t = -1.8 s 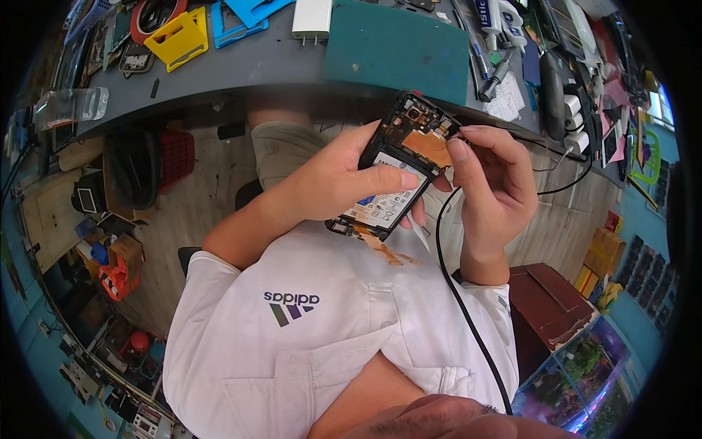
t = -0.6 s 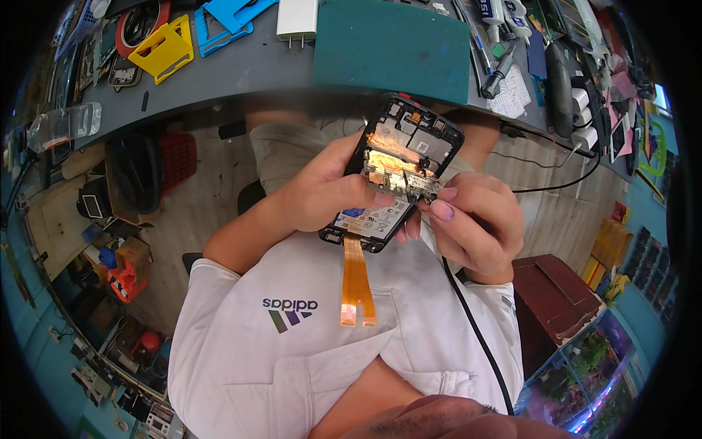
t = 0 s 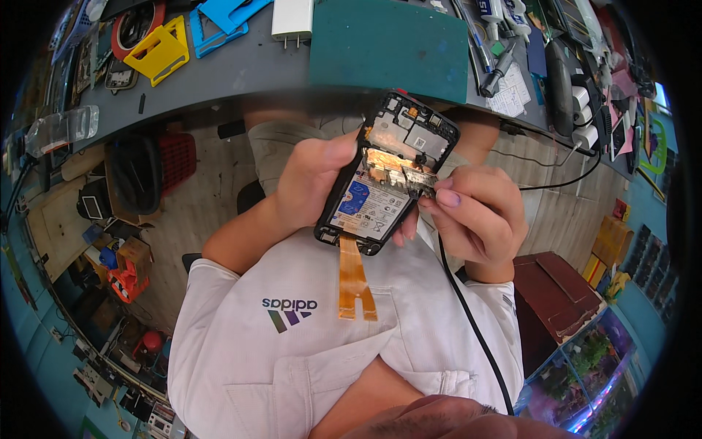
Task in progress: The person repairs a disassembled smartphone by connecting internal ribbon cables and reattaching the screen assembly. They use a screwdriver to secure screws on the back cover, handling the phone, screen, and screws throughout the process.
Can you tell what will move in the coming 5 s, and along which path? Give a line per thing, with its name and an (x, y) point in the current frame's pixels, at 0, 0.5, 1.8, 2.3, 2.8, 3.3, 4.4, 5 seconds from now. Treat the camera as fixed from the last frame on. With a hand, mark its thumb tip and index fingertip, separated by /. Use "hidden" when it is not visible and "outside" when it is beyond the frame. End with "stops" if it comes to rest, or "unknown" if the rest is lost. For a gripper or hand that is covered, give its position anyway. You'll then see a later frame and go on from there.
opened black smartphone: (386, 175) (385, 191) (397, 245) (398, 232) (395, 231) (398, 227) stops
phone motherboard with copper foil: (401, 178) (413, 189) (423, 252) (420, 239) stops
small black camera module: (421, 159) (421, 174) hidden hidden hidden hidden hidden (458, 189)
left hand: (358, 144)/(428, 160) (378, 139)/(432, 175) (416, 226)/(429, 243) (409, 215)/(424, 232) (405, 210)/(421, 227) (402, 207)/(422, 222) (406, 204)/(427, 222) (400, 204)/(424, 229)
right hand: (425, 198)/(434, 194) (452, 186)/(458, 162) (443, 249)/(437, 234) (439, 229)/(437, 218) (436, 233)/(433, 217) (436, 228)/(440, 213) (459, 192)/(463, 179) (462, 194)/(462, 181)

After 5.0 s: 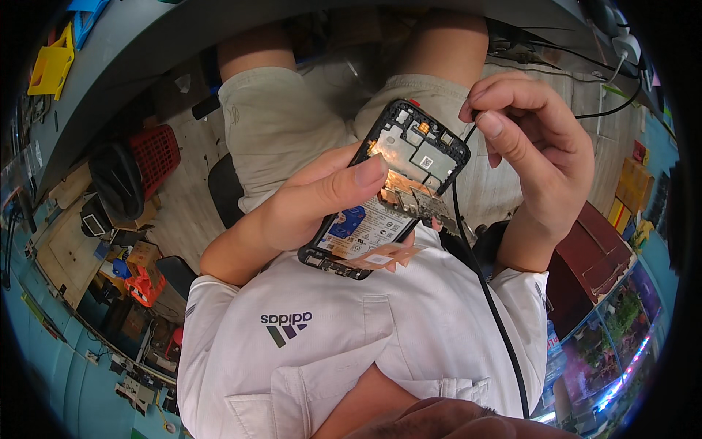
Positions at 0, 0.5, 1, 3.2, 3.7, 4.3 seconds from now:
small black camera module: (475, 114) (464, 129) (496, 126) (434, 125) stops
right hand: (484, 122)/(479, 100) (468, 143)/(473, 122) (507, 123)/(479, 118) (449, 132)/(452, 116) (455, 125)/(457, 112) (456, 139)/(448, 116)

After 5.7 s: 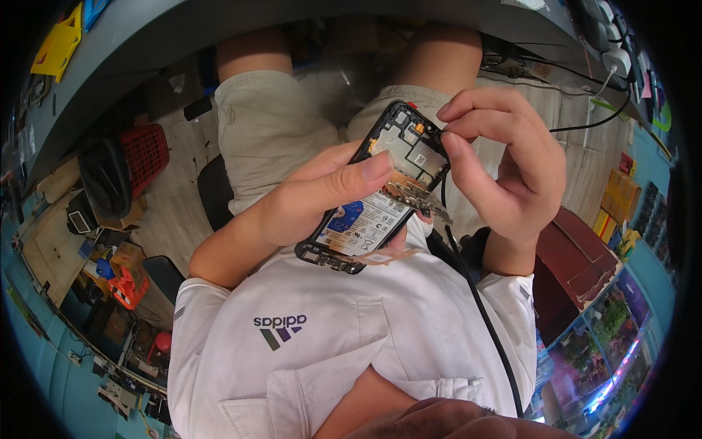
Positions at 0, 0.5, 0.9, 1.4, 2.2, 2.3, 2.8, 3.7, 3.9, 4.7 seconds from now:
left hand: (379, 145)/(423, 181) (383, 148)/(424, 182) (380, 150)/(425, 179) (383, 152)/(425, 181) (375, 150)/(422, 184) (375, 153)/(422, 183) (371, 162)/(415, 181) (369, 159)/(415, 179) (380, 165)/(418, 169) (396, 177)/(419, 169)
right hand: (450, 144)/(457, 129) (453, 142)/(453, 121) (454, 142)/(455, 118) (443, 145)/(442, 124) (454, 148)/(437, 126) (455, 147)/(437, 127) (460, 149)/(438, 127) (455, 164)/(442, 135) (441, 153)/(443, 133) (441, 134)/(448, 114)

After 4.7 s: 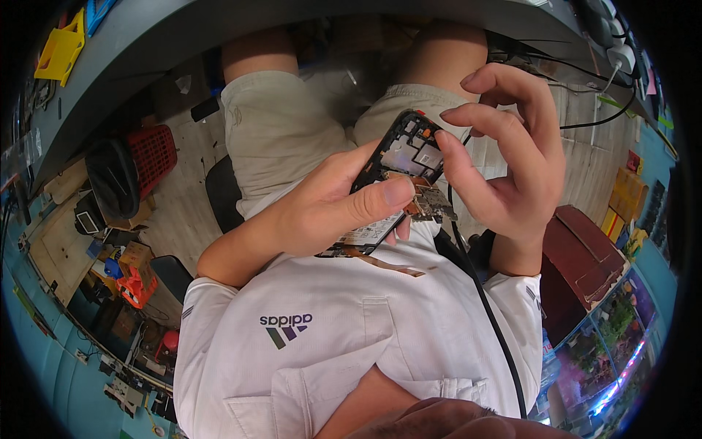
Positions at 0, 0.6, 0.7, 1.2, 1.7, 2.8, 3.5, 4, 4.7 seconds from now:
opened black smartphone: (388, 189) (388, 180) (388, 180) (384, 181) (381, 181) (377, 180) (372, 180) (380, 180) (380, 181)
phone motherboard with copper foil: (424, 199) (421, 184) (421, 184) (418, 187) stops
left hand: (407, 181)/(429, 171) (405, 178)/(421, 160) (406, 178)/(421, 164) (401, 171)/(424, 159) (395, 170)/(420, 157) (397, 166)/(422, 163) (387, 156)/(419, 163) (400, 179)/(416, 154) (399, 179)/(418, 155)
right hand: (451, 136)/(458, 116) (438, 128)/(441, 116) (437, 129)/(440, 116) (444, 134)/(452, 114) (425, 142)/(441, 111) (437, 143)/(435, 124) (447, 149)/(435, 125) (427, 134)/(440, 122) (435, 127)/(442, 117)

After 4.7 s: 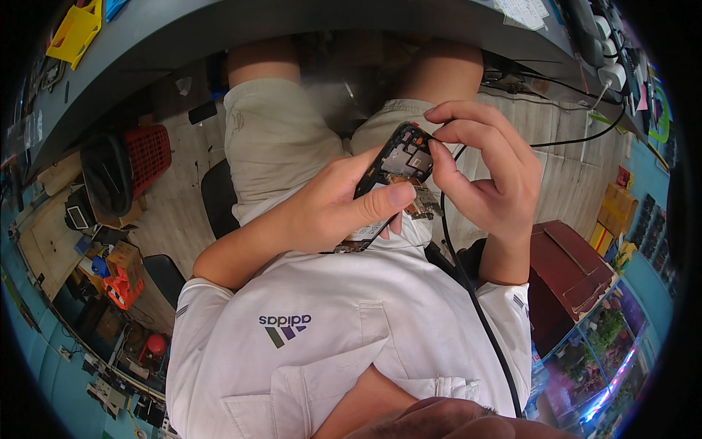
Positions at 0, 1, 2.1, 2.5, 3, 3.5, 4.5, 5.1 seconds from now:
opened black smartphone: (386, 192) (388, 188) (376, 185) (377, 184) (376, 184) (375, 186) (377, 191) (375, 182)
phone motherboard with copper foil: (419, 196) (420, 195) (408, 185) (411, 185) (410, 187) (410, 193) (410, 202) (401, 181)
left hand: (407, 191)/(421, 170) (418, 181)/(426, 169) (367, 133)/(422, 176) (365, 131)/(422, 178) (364, 139)/(424, 181) (370, 153)/(421, 173) (383, 176)/(419, 178) (344, 121)/(419, 172)
right hand: (440, 144)/(448, 136) (437, 142)/(445, 139) (450, 131)/(477, 112) (431, 132)/(454, 114) (433, 134)/(453, 124) (429, 138)/(453, 114) (427, 145)/(436, 118) (429, 230)/(448, 185)

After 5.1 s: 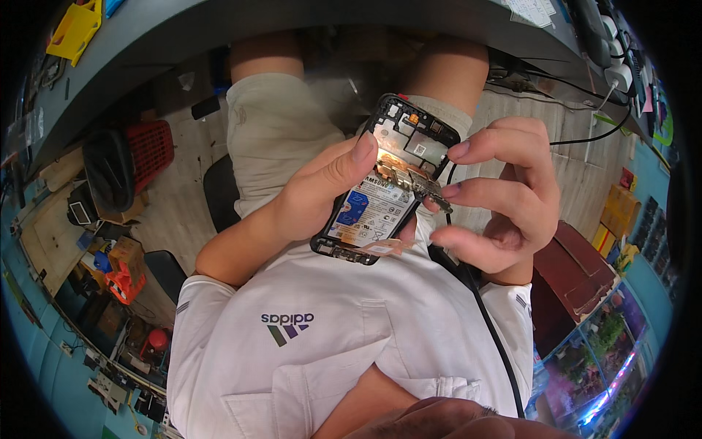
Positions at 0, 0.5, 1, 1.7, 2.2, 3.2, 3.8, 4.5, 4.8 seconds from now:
opened black smartphone: (385, 181) (385, 180) (381, 175) (383, 174) (385, 180) (392, 180) (402, 179) (377, 150) (377, 152)
phone motherboard with copper foil: (411, 181) (415, 139) (408, 136) (412, 152) (412, 137) (417, 145) (424, 143) (391, 101) (391, 102)
left hand: (355, 119)/(429, 171) (352, 121)/(433, 156) (334, 99)/(432, 146) (331, 102)/(429, 152) (339, 106)/(430, 152) (397, 157)/(432, 169) (404, 170)/(419, 174) (371, 106)/(415, 119) (360, 114)/(409, 118)
right hand: (439, 231)/(459, 186) (453, 150)/(464, 129) (443, 164)/(450, 134) (440, 168)/(456, 143) (436, 164)/(451, 133) (428, 156)/(433, 125) (425, 150)/(431, 122) (455, 197)/(451, 144) (422, 199)/(432, 147)

